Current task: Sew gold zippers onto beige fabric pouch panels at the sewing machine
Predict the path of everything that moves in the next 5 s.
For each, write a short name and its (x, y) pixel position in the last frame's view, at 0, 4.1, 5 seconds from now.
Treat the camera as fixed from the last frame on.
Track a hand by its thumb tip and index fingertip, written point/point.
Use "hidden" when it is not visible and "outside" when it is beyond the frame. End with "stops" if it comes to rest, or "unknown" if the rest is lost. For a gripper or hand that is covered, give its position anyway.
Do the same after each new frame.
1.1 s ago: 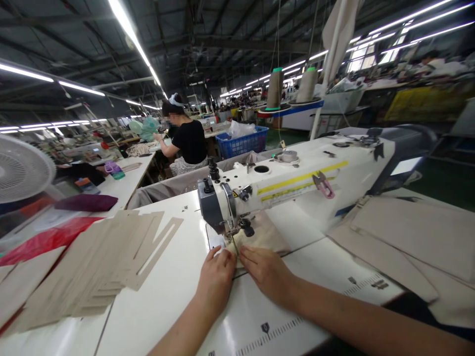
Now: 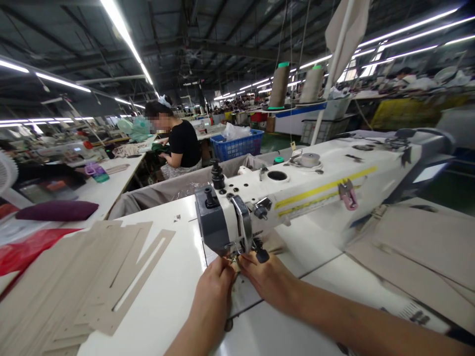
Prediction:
beige pouch panel with gold zipper: (269, 243) (288, 285) (287, 283)
left hand: (231, 273)/(238, 274) (237, 291)/(241, 284) (234, 279)/(238, 272)
right hand: (242, 265)/(239, 271) (275, 223)/(275, 223) (252, 270)/(241, 269)

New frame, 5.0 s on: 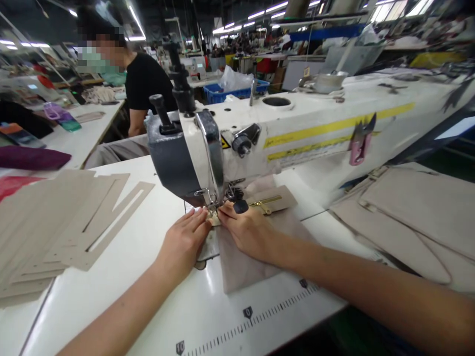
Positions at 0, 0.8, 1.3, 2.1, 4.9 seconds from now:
beige pouch panel with gold zipper: (261, 233) (258, 230) (257, 227) (267, 263) (262, 222)
left hand: (209, 229)/(214, 223) (205, 222)/(213, 221) (202, 222)/(211, 221) (212, 252)/(220, 245) (213, 229)/(219, 219)
right hand: (229, 221)/(218, 220) (225, 217)/(220, 221) (223, 216)/(216, 217) (243, 248)/(233, 229) unknown

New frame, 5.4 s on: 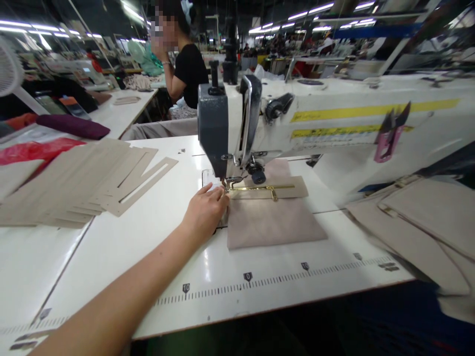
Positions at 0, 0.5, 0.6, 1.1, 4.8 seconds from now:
beige pouch panel with gold zipper: (271, 206) (265, 213) (270, 216) (266, 213) (273, 205)
left hand: (223, 202)/(229, 199) (220, 203)/(228, 201) (226, 213)/(232, 205) (237, 218)/(232, 201) (243, 215)/(233, 201)

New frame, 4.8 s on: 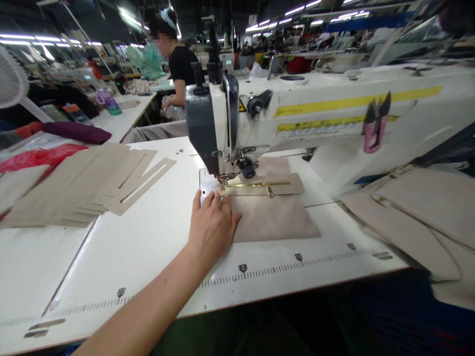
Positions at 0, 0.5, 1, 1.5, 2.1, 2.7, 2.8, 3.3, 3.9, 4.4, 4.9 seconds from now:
beige pouch panel with gold zipper: (267, 200) (267, 200) (266, 202) (264, 197) (263, 199) (265, 198) (266, 197) (257, 202) (256, 204) (260, 202) (258, 200)
left hand: (238, 211)/(229, 198) (237, 212)/(227, 197) (233, 212)/(228, 195) (229, 210)/(228, 196) (229, 211)/(228, 197) (228, 210)/(228, 194) (229, 209)/(228, 195) (230, 210)/(227, 196) stops

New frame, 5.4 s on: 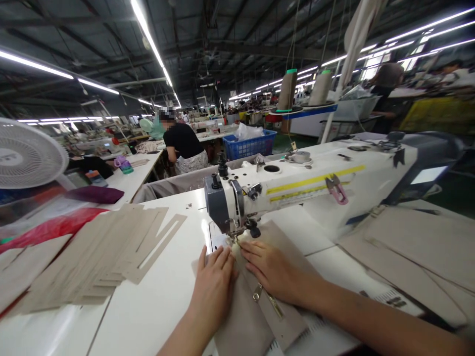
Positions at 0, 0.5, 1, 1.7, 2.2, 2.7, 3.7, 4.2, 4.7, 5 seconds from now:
beige pouch panel with gold zipper: (254, 285) (252, 280) (256, 282) (252, 277) (252, 274) (249, 276) (250, 282) (248, 282) (245, 278) (246, 277)
left hand: (231, 268)/(238, 256) (242, 270)/(241, 251) (245, 271)/(241, 251) (244, 271)/(240, 251) (238, 270)/(239, 251) (236, 268)/(239, 250) (237, 268)/(238, 250) (238, 268)/(239, 249) (233, 272)/(238, 251) (233, 271)/(238, 250)

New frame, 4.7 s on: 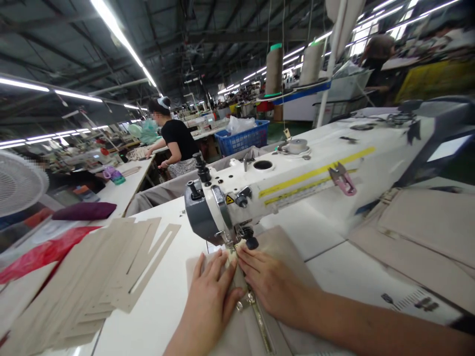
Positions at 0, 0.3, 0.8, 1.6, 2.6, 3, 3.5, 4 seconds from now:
beige pouch panel with gold zipper: (249, 295) (248, 293) (263, 345) outside hidden hidden hidden hidden
left hand: (235, 288)/(238, 262) (234, 287)/(238, 261) (251, 350)/(250, 304) outside unknown
right hand: (245, 277)/(234, 263) (248, 274)/(232, 261) (265, 322)/(250, 284) (243, 322)/(244, 329) outside unknown

